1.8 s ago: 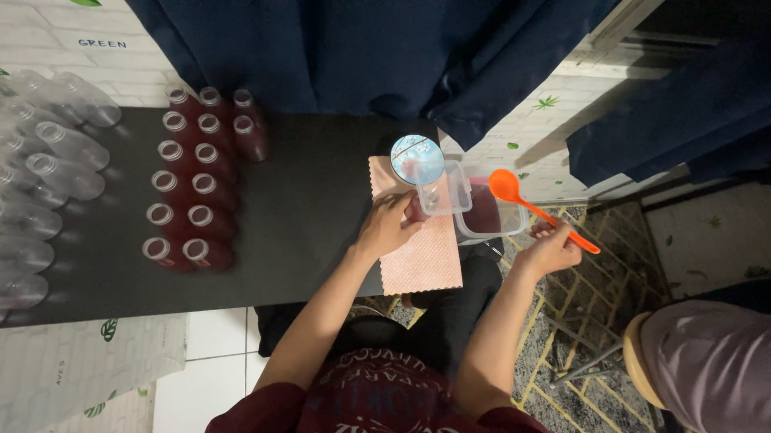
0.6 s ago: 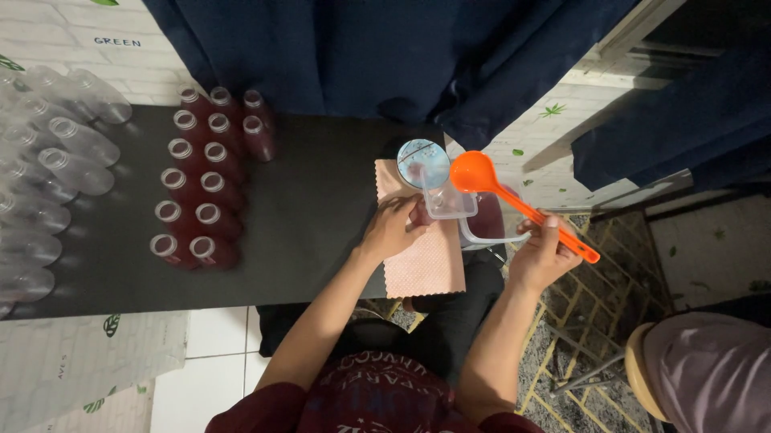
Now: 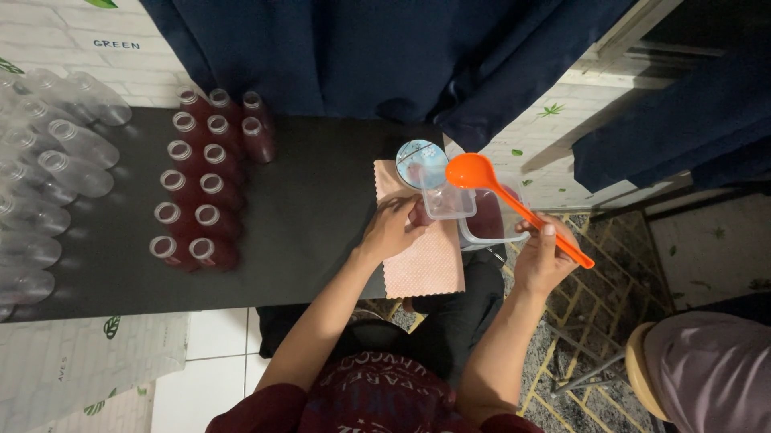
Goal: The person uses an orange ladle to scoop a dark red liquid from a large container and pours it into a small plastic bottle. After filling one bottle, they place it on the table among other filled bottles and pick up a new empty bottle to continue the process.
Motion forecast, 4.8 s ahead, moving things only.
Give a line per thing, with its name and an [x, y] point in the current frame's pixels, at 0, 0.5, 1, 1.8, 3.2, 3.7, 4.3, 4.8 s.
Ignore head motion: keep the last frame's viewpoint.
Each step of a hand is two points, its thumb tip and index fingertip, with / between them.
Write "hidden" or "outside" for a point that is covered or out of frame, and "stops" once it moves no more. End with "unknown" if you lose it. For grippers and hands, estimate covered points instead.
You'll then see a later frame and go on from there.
orange plastic ladle: [512, 203] [541, 207] [494, 199] [496, 203] [504, 203] [513, 214] [540, 215] [558, 217]
right hand: [546, 224]/[540, 217] [566, 217]/[560, 221] [503, 203]/[508, 210] [492, 207]/[495, 209] [520, 207]/[510, 212] [531, 224]/[518, 224] [562, 225]/[555, 231] [583, 230]/[574, 228]

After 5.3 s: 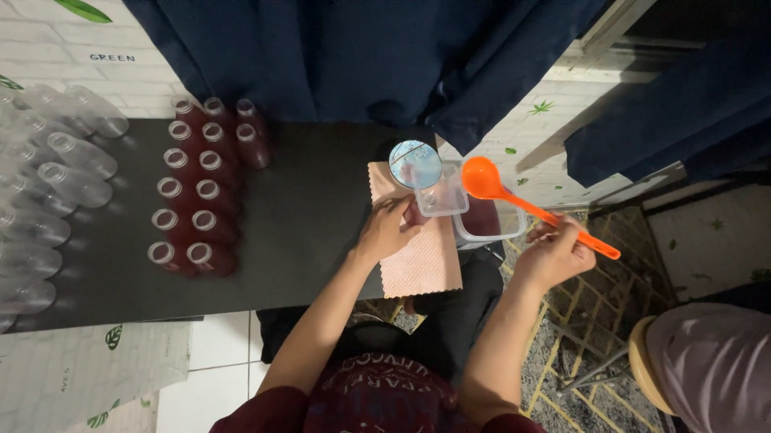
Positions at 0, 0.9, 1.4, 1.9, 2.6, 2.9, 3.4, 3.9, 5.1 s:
orange plastic ladle: [531, 208] [505, 198] [508, 198] [521, 195] [490, 198] [484, 203] [485, 206] [476, 205] [497, 206]
right hand: [561, 221]/[554, 220] [538, 212]/[533, 208] [538, 215]/[533, 210] [552, 214]/[546, 207] [499, 200]/[501, 205] [471, 205]/[473, 211] [484, 209]/[487, 211] [464, 213]/[470, 218] [514, 210]/[505, 210]

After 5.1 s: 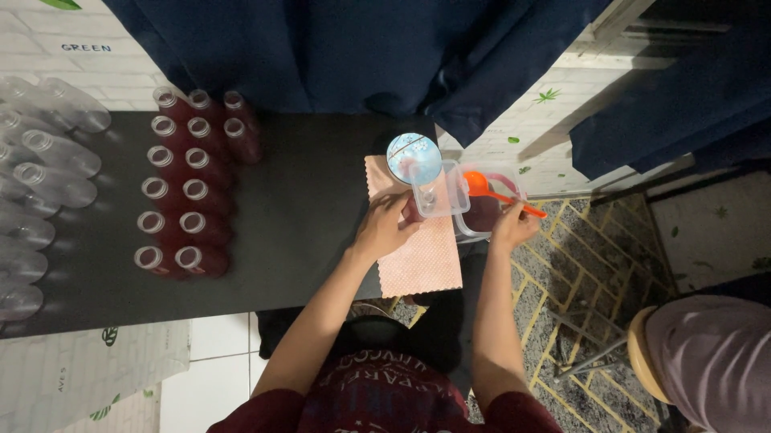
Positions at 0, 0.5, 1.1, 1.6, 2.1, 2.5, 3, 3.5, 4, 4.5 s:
orange plastic ladle: [500, 197] [515, 210] [550, 210] [554, 207] [511, 200] [506, 198] [505, 196] [530, 193] [502, 195] [484, 198]
right hand: [518, 202]/[508, 202] [532, 220]/[526, 221] [575, 222]/[569, 222] [582, 223]/[574, 219] [547, 215]/[538, 213] [540, 214]/[532, 210] [543, 217]/[536, 211] [561, 211]/[554, 213] [511, 197]/[512, 201] [476, 204]/[481, 209]

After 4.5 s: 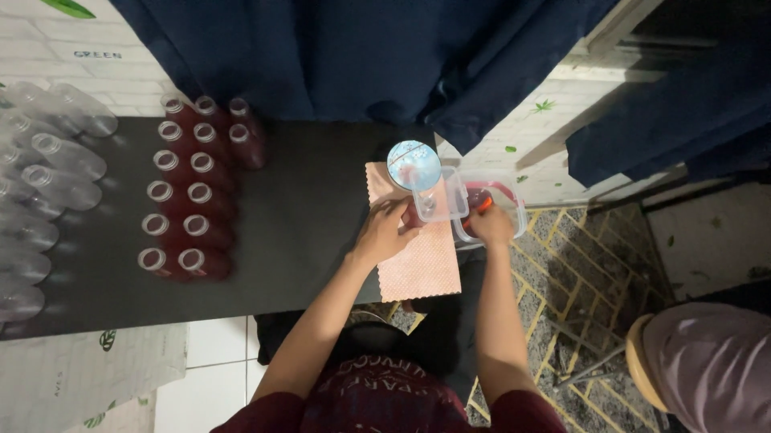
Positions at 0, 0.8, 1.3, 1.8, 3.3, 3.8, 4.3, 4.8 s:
orange plastic ladle: [482, 206] [491, 202] [498, 204] [511, 211] [513, 203] [502, 199] [516, 198] [514, 207]
right hand: [474, 212]/[479, 217] [502, 203]/[499, 209] [515, 210]/[504, 214] [532, 220]/[524, 216] [546, 214]/[537, 212] [534, 214]/[528, 208] [550, 216]/[542, 210] [526, 209]/[522, 213]

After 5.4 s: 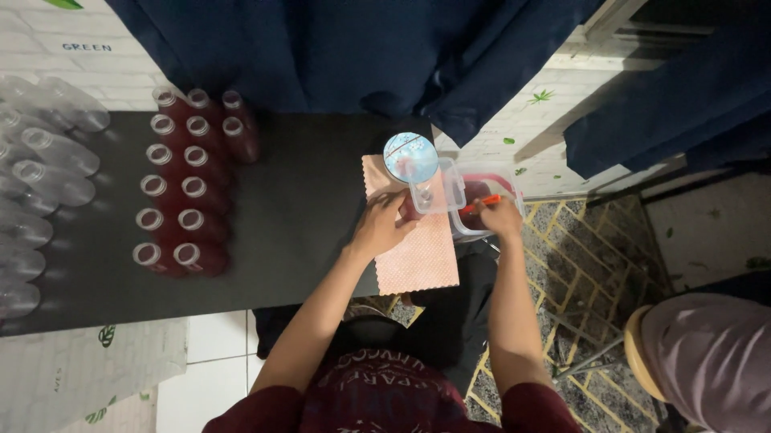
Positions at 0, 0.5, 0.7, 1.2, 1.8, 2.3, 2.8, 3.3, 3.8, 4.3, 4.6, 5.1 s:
orange plastic ladle: [479, 203] [496, 197] [489, 194] [499, 196] [510, 205] [509, 216] [534, 218] [552, 214] [515, 201] [493, 196] [495, 197] [509, 194]
right hand: [473, 203]/[478, 205] [490, 200]/[493, 200] [498, 199]/[499, 204] [517, 198]/[507, 207] [525, 213]/[519, 213] [527, 226]/[521, 228] [554, 230]/[552, 234] [578, 229]/[572, 228] [547, 216]/[539, 214] [531, 212]/[522, 208] [530, 216]/[523, 210] [541, 213]/[534, 209]

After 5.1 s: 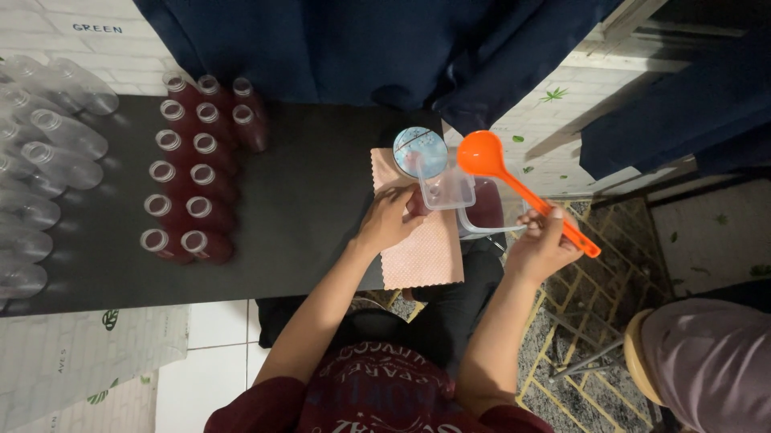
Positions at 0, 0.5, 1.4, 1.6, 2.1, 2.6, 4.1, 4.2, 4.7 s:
orange plastic ladle: [522, 190] [514, 196] [495, 193] [499, 192] [499, 192] [506, 193] [553, 209] [555, 207] [530, 200]
right hand: [554, 210]/[546, 206] [527, 198]/[526, 198] [491, 198]/[495, 204] [493, 194]/[496, 195] [509, 193]/[508, 198] [524, 196]/[514, 201] [579, 223]/[572, 222] [581, 223]/[574, 221] [564, 215]/[555, 213]

